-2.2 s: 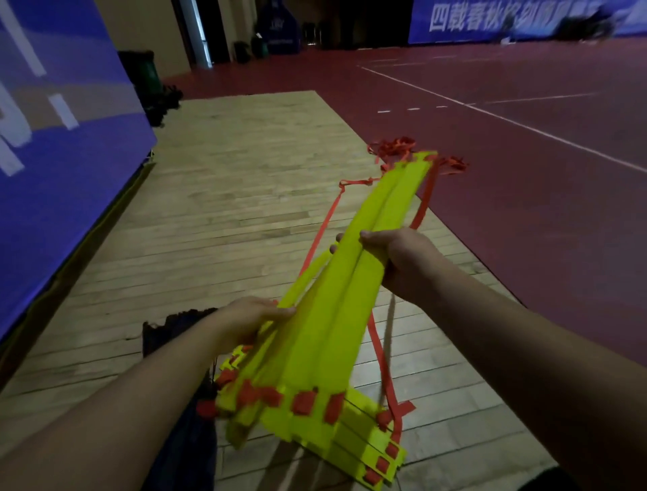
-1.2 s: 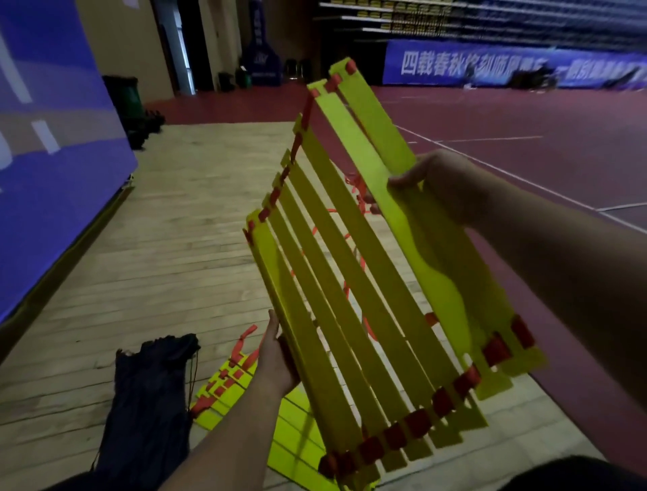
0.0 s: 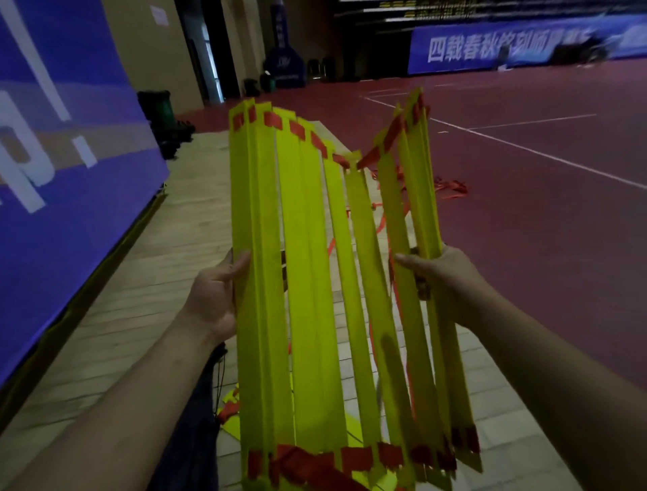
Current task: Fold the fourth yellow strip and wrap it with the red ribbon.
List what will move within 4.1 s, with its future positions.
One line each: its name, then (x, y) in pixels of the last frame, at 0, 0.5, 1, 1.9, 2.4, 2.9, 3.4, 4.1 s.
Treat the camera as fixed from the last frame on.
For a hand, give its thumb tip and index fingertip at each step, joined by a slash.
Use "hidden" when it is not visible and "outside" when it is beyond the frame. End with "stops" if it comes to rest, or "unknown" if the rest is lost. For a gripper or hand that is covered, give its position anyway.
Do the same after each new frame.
yellow slat bundle (agility ladder): (339, 294) (335, 294) (323, 295) (322, 296) (339, 315) (339, 286) (340, 306) (358, 300)
left hand: (255, 246)/(269, 238) (273, 260)/(293, 248) (263, 249)/(282, 251) (273, 258)/(289, 261) (284, 275)/(297, 264) (295, 265)/(316, 256) (301, 267)/(320, 256) (329, 283)/(332, 264)
right hand: (392, 258)/(402, 262) (393, 278)/(375, 273) (362, 295)/(364, 307) (349, 304)/(339, 307) (378, 258)/(363, 272) (369, 278)/(361, 281) (362, 284)/(360, 286) (366, 278)/(361, 261)

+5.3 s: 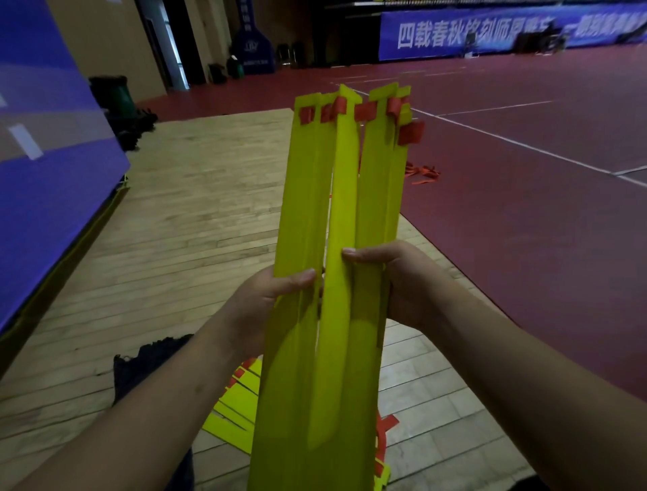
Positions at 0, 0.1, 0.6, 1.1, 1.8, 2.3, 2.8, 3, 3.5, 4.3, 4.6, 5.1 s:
yellow slat bundle (agility ladder): (332, 289) (331, 284) (333, 274) (342, 281) (351, 288) (347, 308) (354, 309) (353, 304) (348, 311) (299, 337) (300, 332) (357, 282)
red ribbon: (421, 173) (421, 173) (421, 173) (421, 173) (421, 173) (421, 173) (421, 173) (421, 173) (421, 173) (421, 173) (266, 218) (286, 287)
left hand: (326, 279)/(335, 269) (321, 282)/(322, 263) (336, 283)/(337, 266) (343, 286)/(349, 279) (365, 336)/(331, 289) (374, 324)/(357, 317) (361, 360)/(356, 338) (354, 356)/(368, 342) (296, 232)/(295, 244) (203, 192)/(237, 195) (169, 177)/(245, 188) (302, 292)/(297, 314)
right hand: (337, 253)/(323, 255) (335, 253)/(321, 250) (325, 249)/(320, 256) (324, 219)/(327, 259) (355, 215)/(357, 225) (343, 233)/(338, 242) (380, 209)/(364, 225) (380, 208)/(348, 222) (311, 299)/(322, 300) (288, 362)/(272, 355) (303, 364)/(280, 362) (338, 261)/(328, 255)

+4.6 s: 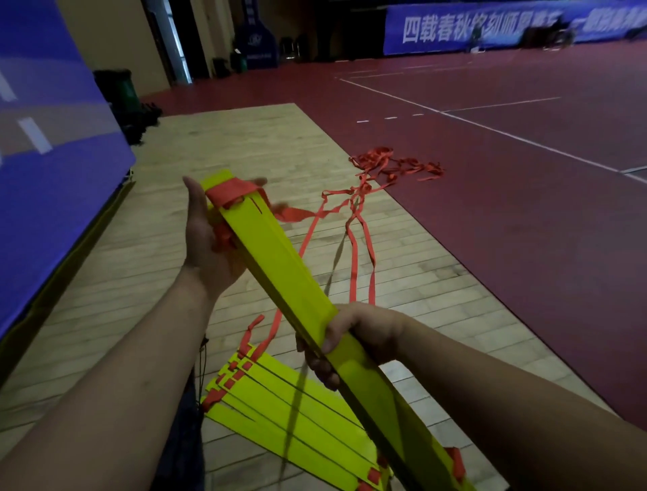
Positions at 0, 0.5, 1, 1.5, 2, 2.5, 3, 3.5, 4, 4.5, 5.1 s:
yellow slat bundle (agility ladder): (318, 324) (373, 276) (413, 281) (416, 287) (376, 288) (352, 354) (316, 332) (352, 333) (334, 360) (315, 363) (338, 352)
red ribbon: (288, 213) (302, 281) (372, 263) (379, 253) (369, 246) (354, 303) (321, 317) (289, 321) (322, 335) (320, 337) (305, 331)
left hand: (193, 171)/(263, 183) (318, 286)/(311, 307) (344, 366)/(334, 347) (346, 362)/(366, 348) (331, 354)/(335, 332) (298, 379)/(320, 344) (282, 339)/(286, 303) (219, 304)/(246, 284) (306, 356)/(317, 349) (300, 352)/(318, 344) (280, 324)/(260, 345)
right hand: (322, 354)/(298, 352) (355, 256)/(345, 250) (446, 218)/(443, 218) (460, 227)/(448, 229) (416, 235)/(403, 251) (354, 372)/(340, 329) (337, 355)/(330, 333) (345, 342)/(320, 311) (345, 364)/(318, 342) (344, 372)/(313, 350) (349, 361)/(323, 343)

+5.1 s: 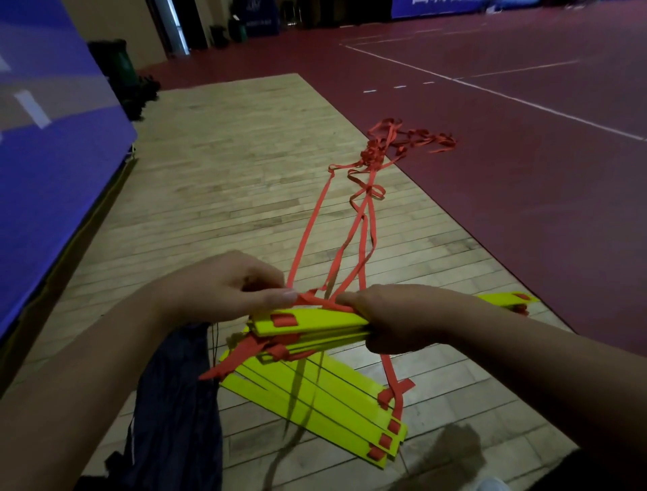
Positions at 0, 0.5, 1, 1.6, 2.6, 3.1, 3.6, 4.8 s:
yellow slat bundle (agility ladder): (354, 322) (329, 265) (324, 298) (338, 293) (315, 232) (341, 278) (321, 280) (315, 260)
red ribbon: (321, 300) (308, 238) (286, 214) (306, 213) (290, 266) (294, 249) (306, 188) (255, 177)
left hand: (298, 291)/(277, 314) (292, 252)/(275, 228) (261, 186)/(276, 194) (280, 165)/(316, 180) (320, 182)/(314, 215) (302, 171)/(316, 179) (308, 163)/(315, 181) (288, 190)/(287, 210)
right hand: (365, 331)/(339, 313) (355, 285)/(351, 256) (281, 289)/(301, 265) (302, 244)/(285, 265) (317, 259)/(330, 244) (295, 269)/(311, 217) (277, 273)/(301, 221) (292, 270)/(314, 257)

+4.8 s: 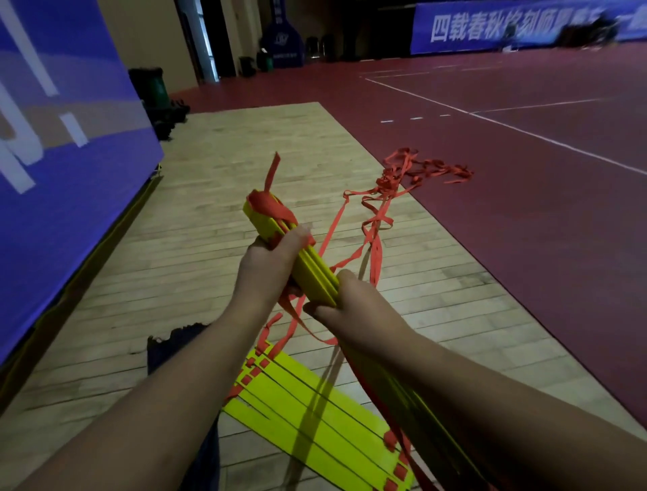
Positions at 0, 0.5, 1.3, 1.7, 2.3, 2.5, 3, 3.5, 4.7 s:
yellow slat bundle (agility ladder): (329, 294) (348, 317) (343, 278) (334, 285) (329, 307) (334, 308) (329, 282) (335, 302) (323, 301)
red ribbon: (275, 211) (286, 189) (302, 206) (298, 213) (283, 205) (281, 213) (281, 231) (284, 199) (255, 188)
left hand: (306, 224)/(303, 243) (297, 187)/(306, 208) (334, 214)/(322, 258) (327, 219)/(316, 242) (300, 202)/(309, 216) (298, 215)/(308, 247) (322, 226)/(312, 268) (311, 198)/(320, 213) (284, 205)/(303, 217)
right hand: (305, 303)/(327, 290) (311, 309)/(307, 306) (324, 294)/(352, 268) (320, 297)/(336, 276) (302, 315)/(307, 312) (307, 303)/(318, 306) (311, 310)/(336, 289) (314, 325)/(294, 326) (311, 294)/(296, 313)

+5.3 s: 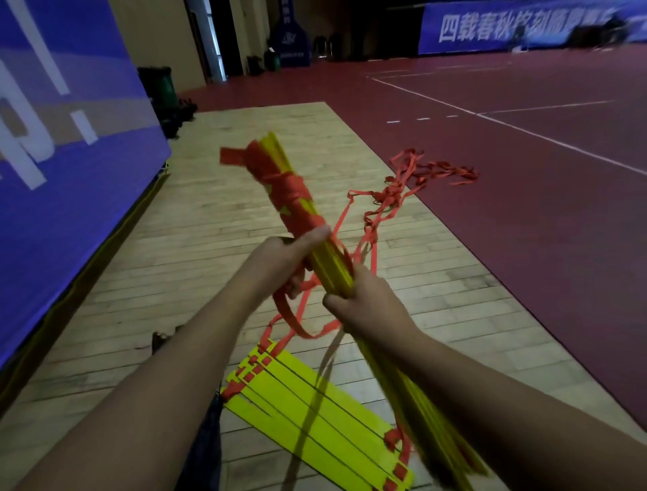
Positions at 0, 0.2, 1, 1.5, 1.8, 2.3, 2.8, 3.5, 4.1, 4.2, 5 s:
yellow slat bundle (agility ladder): (344, 289) (328, 286) (319, 287) (329, 280) (319, 288) (348, 275) (392, 267) (323, 286) (322, 281) (329, 280) (318, 287)
red ribbon: (295, 208) (276, 214) (272, 191) (273, 218) (260, 195) (275, 187) (320, 232) (277, 216) (273, 184) (259, 187) (248, 189)
left hand: (329, 226)/(316, 265) (315, 226)/(310, 256) (287, 199)/(314, 223) (307, 225)/(312, 261) (290, 207)/(301, 235) (288, 206)/(317, 233) (314, 263)/(315, 272) (316, 231)/(316, 254) (290, 192)/(310, 208) (277, 188)/(293, 218) (284, 204)/(298, 231)
right hand: (325, 296)/(338, 282) (323, 304)/(336, 279) (309, 301)/(308, 311) (318, 300)/(331, 285) (306, 291)/(315, 281) (331, 269)/(311, 291) (364, 273)/(363, 263) (322, 310)/(327, 265) (315, 305)/(314, 323) (323, 302)/(325, 312) (316, 294)/(312, 301)

